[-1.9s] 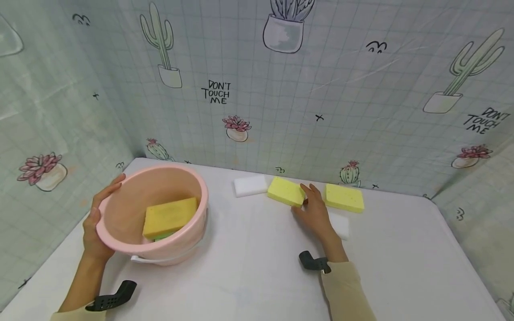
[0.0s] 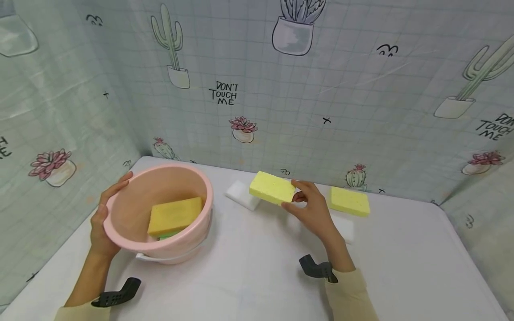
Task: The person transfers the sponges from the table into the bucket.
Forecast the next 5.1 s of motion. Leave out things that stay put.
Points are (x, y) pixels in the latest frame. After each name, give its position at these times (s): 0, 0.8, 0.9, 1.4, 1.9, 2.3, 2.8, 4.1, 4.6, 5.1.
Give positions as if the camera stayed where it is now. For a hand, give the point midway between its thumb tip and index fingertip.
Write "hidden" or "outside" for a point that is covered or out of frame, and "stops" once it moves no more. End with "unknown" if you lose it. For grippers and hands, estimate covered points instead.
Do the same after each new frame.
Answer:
yellow sponge: (272, 188) (258, 180) (253, 178) (210, 179) (182, 185) (170, 192) (165, 195) (165, 201) (165, 200) (175, 206)
right hand: (286, 193) (274, 186) (269, 184) (230, 182) (202, 185) (187, 188) (178, 189) (176, 195) (171, 188) (187, 177)

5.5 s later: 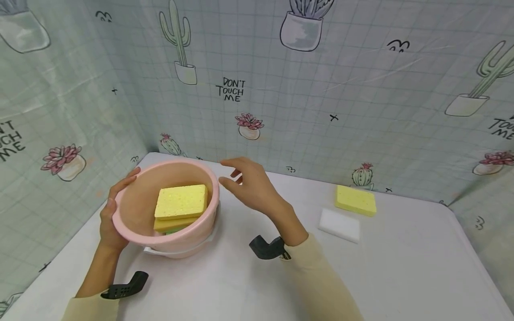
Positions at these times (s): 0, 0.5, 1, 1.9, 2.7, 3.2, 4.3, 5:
white sponge: (252, 191) (252, 191) (252, 191) (251, 191) (254, 190) (253, 190) (251, 181) (245, 169)
right hand: (217, 172) (238, 175) (256, 187) (258, 197) (261, 196) (261, 198) (261, 187) (255, 178)

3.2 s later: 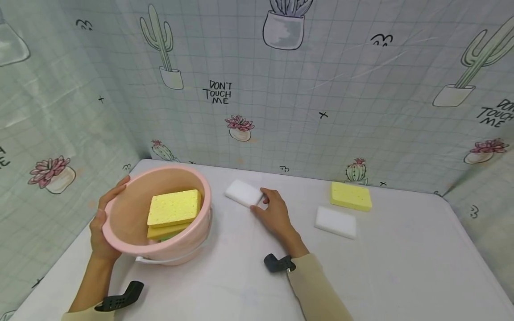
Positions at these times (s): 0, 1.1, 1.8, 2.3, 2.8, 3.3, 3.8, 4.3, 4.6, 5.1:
white sponge: (243, 193) (240, 183) (229, 172) (201, 173) (177, 188) (158, 214) (153, 226) (150, 232) (154, 240) (154, 240)
right hand: (255, 199) (253, 189) (245, 180) (219, 181) (197, 190) (178, 207) (171, 216) (171, 224) (179, 215) (216, 203)

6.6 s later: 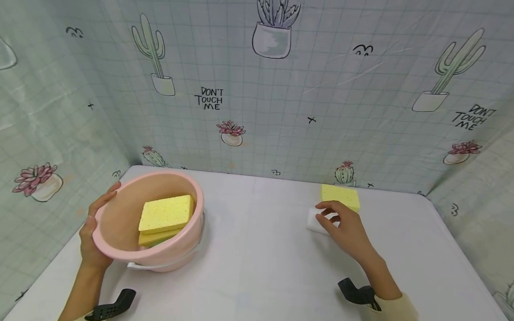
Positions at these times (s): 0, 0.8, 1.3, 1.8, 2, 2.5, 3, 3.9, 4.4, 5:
white sponge: (320, 220) (320, 220) (326, 223) (328, 222) (329, 222) (330, 222) (326, 222) (323, 222) (315, 222) (287, 209)
right hand: (316, 213) (338, 219) (337, 221) (337, 223) (338, 223) (339, 223) (338, 221) (335, 216) (328, 217) (301, 207)

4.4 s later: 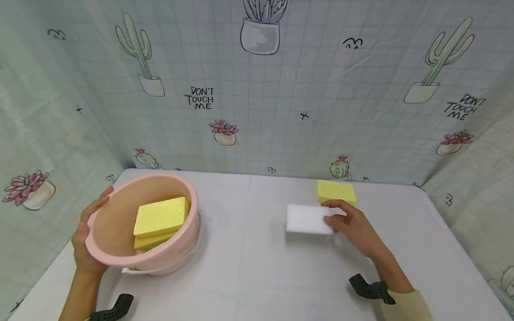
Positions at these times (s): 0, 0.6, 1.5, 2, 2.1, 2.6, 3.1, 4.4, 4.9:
white sponge: (309, 219) (280, 207) (202, 195) (158, 201) (153, 204) (142, 220) (137, 236) (139, 243) (139, 243)
right hand: (323, 213) (296, 204) (222, 193) (181, 195) (176, 196) (161, 210) (154, 225) (215, 200) (269, 188)

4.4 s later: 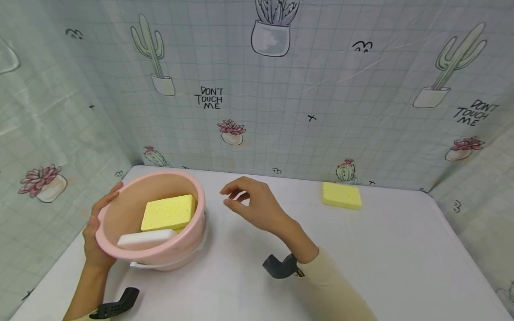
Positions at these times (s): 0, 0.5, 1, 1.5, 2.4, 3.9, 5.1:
yellow sponge: (342, 195) (342, 195) (342, 195) (342, 195) (337, 196) (331, 199) (308, 195)
right hand: (222, 198) (276, 189) (326, 187) (346, 193) (351, 201) (346, 207) (329, 200)

